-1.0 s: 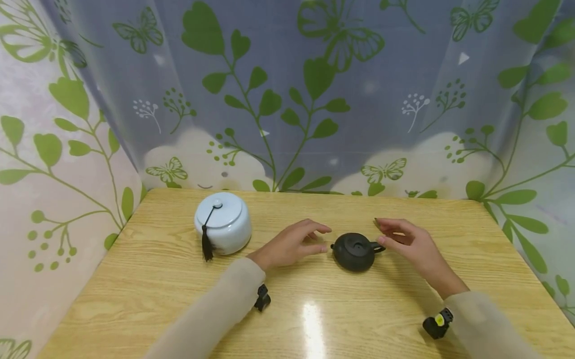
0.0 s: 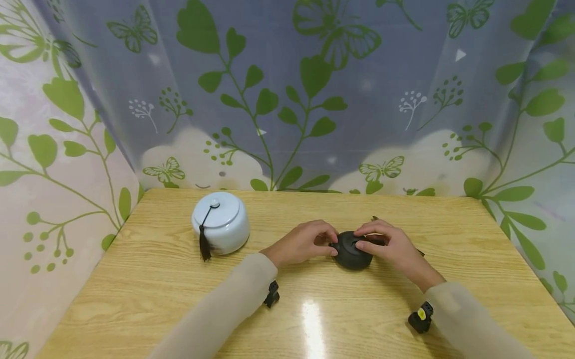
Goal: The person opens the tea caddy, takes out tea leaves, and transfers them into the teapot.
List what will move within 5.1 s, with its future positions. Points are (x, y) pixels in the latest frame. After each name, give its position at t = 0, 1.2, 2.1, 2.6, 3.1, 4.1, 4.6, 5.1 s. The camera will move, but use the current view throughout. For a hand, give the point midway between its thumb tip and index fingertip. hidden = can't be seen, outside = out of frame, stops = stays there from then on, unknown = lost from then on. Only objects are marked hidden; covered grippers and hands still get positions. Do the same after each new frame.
round black teapot lid: (353, 243) (353, 243) (366, 277) (366, 290) (365, 293) (363, 298) stops
left hand: (335, 245) (334, 245) (334, 245) (335, 245) (335, 245) (324, 237) (310, 239) (277, 235)
right hand: (353, 235) (355, 237) (364, 268) (362, 280) (360, 282) (358, 261) (341, 241) (322, 225)

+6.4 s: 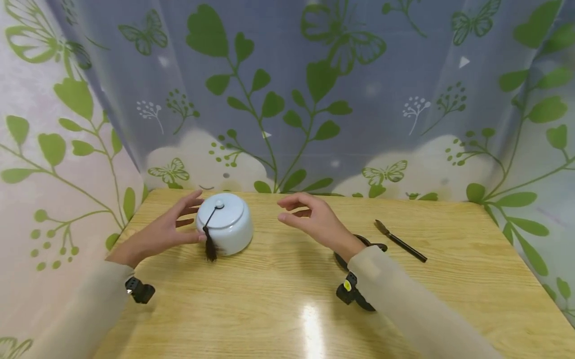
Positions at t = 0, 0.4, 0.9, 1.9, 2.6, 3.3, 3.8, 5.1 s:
pale blue ceramic tea caddy: (226, 230) (225, 230) (235, 238) (238, 245) (238, 245) (237, 243) stops
pale blue caddy lid with tassel: (221, 210) (221, 211) (232, 218) (232, 224) (233, 223) (239, 238) (261, 274) (273, 291)
left hand: (210, 211) (221, 215) (231, 222) (234, 228) stops
right hand: (280, 209) (273, 209) (258, 210) (233, 218) (233, 218) (239, 232) (259, 266) (271, 283)

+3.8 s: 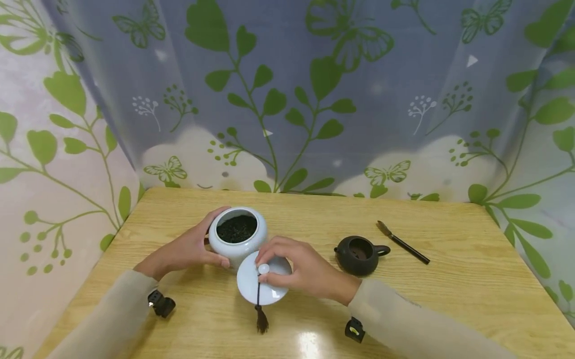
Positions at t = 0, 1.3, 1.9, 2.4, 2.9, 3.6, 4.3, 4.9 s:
pale blue caddy lid with tassel: (262, 277) (274, 294) stops
right hand: (261, 270) (273, 286) (275, 280) (302, 258) (353, 239) (394, 231) (401, 243) (404, 240)

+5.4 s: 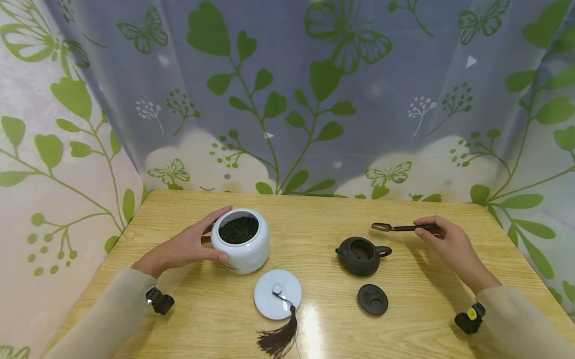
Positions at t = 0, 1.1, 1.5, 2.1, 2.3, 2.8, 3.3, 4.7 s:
dark long-handled tea scoop: (405, 228) (335, 205) (306, 207) (271, 213) (265, 214) (258, 220) stops
right hand: (408, 224) (345, 200) (318, 201) (281, 203) (275, 203) (257, 213) (256, 221) (267, 209)

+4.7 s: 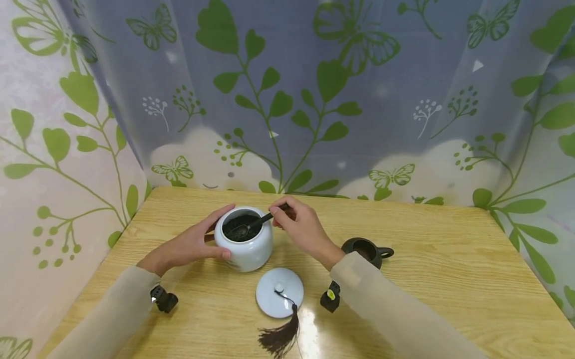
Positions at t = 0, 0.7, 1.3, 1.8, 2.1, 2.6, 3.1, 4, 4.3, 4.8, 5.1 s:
dark long-handled tea scoop: (262, 219) (277, 210) (315, 201) (349, 206) (366, 215) (388, 233) (392, 241) (393, 236) (385, 229) (360, 222) (347, 219)
right hand: (271, 208) (290, 201) (329, 192) (360, 199) (377, 209) (398, 226) (401, 233) (400, 232) (394, 224) (371, 216) (358, 211)

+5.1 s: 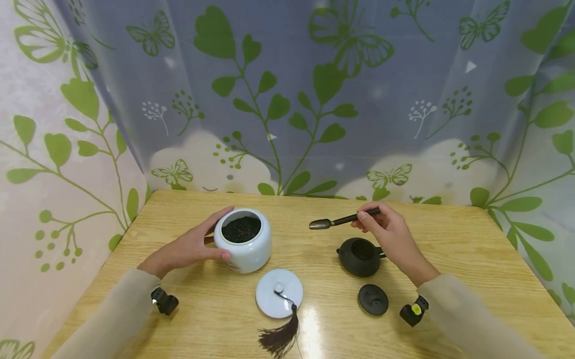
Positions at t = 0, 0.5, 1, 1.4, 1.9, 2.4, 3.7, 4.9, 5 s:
dark long-handled tea scoop: (345, 219) (323, 213) (298, 211) (276, 211) (262, 215) (254, 219) (257, 220) (292, 207) (296, 207)
right hand: (355, 212) (334, 206) (309, 203) (289, 202) (271, 206) (261, 208) (268, 210) (304, 200) (309, 199)

